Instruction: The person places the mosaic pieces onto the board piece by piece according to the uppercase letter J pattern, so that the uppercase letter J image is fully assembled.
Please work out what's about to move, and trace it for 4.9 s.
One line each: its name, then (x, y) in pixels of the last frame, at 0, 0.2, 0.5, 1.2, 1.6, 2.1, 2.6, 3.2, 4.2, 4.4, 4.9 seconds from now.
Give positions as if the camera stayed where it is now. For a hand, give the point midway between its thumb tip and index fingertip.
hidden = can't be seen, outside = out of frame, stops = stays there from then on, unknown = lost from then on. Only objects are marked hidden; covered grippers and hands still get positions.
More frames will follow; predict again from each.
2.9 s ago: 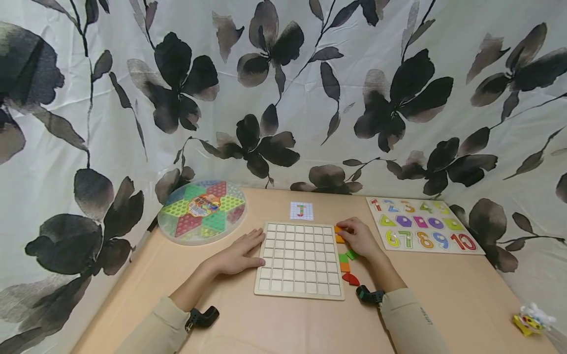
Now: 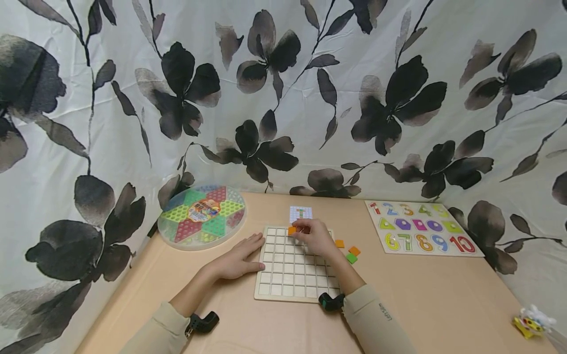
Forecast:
right hand: (289, 232) (289, 235) (289, 237) (288, 240) (288, 241) (289, 241) (298, 228) (324, 220) (347, 238) (348, 246) (348, 258)

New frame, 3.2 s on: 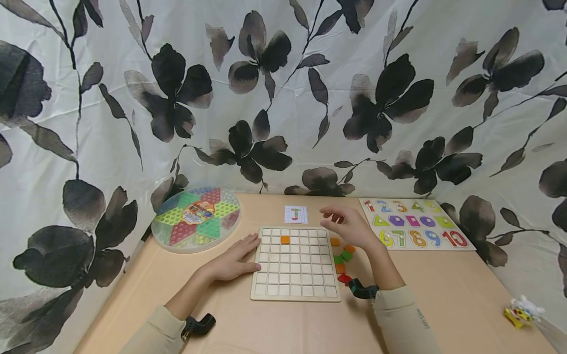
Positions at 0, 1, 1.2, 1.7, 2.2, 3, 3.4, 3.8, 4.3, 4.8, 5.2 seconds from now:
green square mosaic tile: (346, 256) (346, 256) (346, 256) (345, 256) (345, 256) (346, 255) (344, 255) (342, 250) (330, 238) (317, 233) (308, 229)
right hand: (318, 218) (342, 235) (343, 244) (343, 255) (344, 257) (345, 257) (344, 256) (342, 249) (330, 238) (317, 232) (307, 228)

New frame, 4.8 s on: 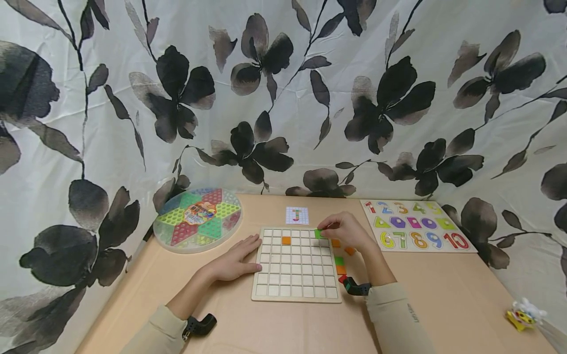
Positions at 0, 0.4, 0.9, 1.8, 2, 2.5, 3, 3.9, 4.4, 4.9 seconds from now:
green square mosaic tile: (318, 234) (309, 230) (303, 229) (295, 236) (294, 237) (295, 240) stops
right hand: (318, 233) (309, 228) (302, 228) (294, 235) (294, 236) (294, 239) (295, 241) (294, 240) (305, 226) (314, 226)

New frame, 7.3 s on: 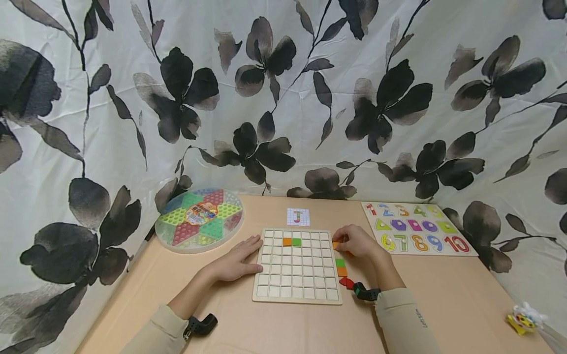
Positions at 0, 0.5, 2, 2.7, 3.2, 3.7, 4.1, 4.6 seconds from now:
orange square mosaic tile: (336, 245) (336, 244) (326, 239) (313, 234) (309, 236) (307, 238) (305, 240) (306, 242)
right hand: (333, 246) (333, 246) (325, 237) (313, 235) (308, 237) (305, 240) stops

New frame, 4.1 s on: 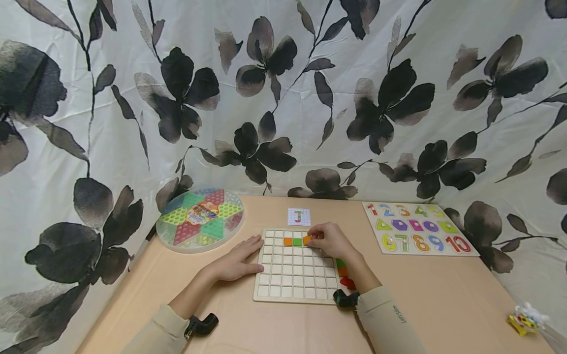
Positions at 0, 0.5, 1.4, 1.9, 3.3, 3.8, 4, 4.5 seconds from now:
right hand: (305, 242) (306, 244) (307, 245) (307, 244) (333, 231) (340, 236) (344, 240) (349, 250)

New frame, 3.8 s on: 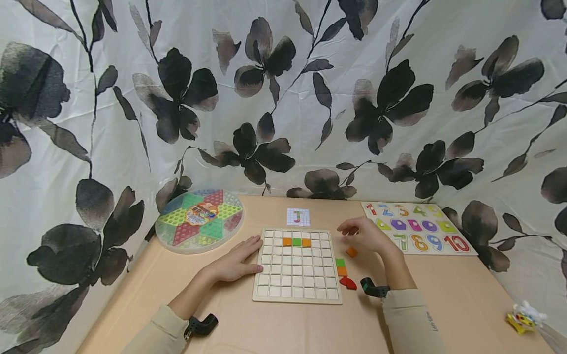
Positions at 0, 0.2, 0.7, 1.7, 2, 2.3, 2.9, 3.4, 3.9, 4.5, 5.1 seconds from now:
orange square mosaic tile: (352, 252) (352, 252) (350, 251) (350, 251) (350, 250) (349, 252) (344, 244) (337, 239) (329, 235) (315, 235) (305, 239)
right hand: (339, 236) (343, 240) (348, 250) (349, 253) (348, 251) (348, 250) (343, 243) (337, 239) (330, 236) (316, 237) (304, 243)

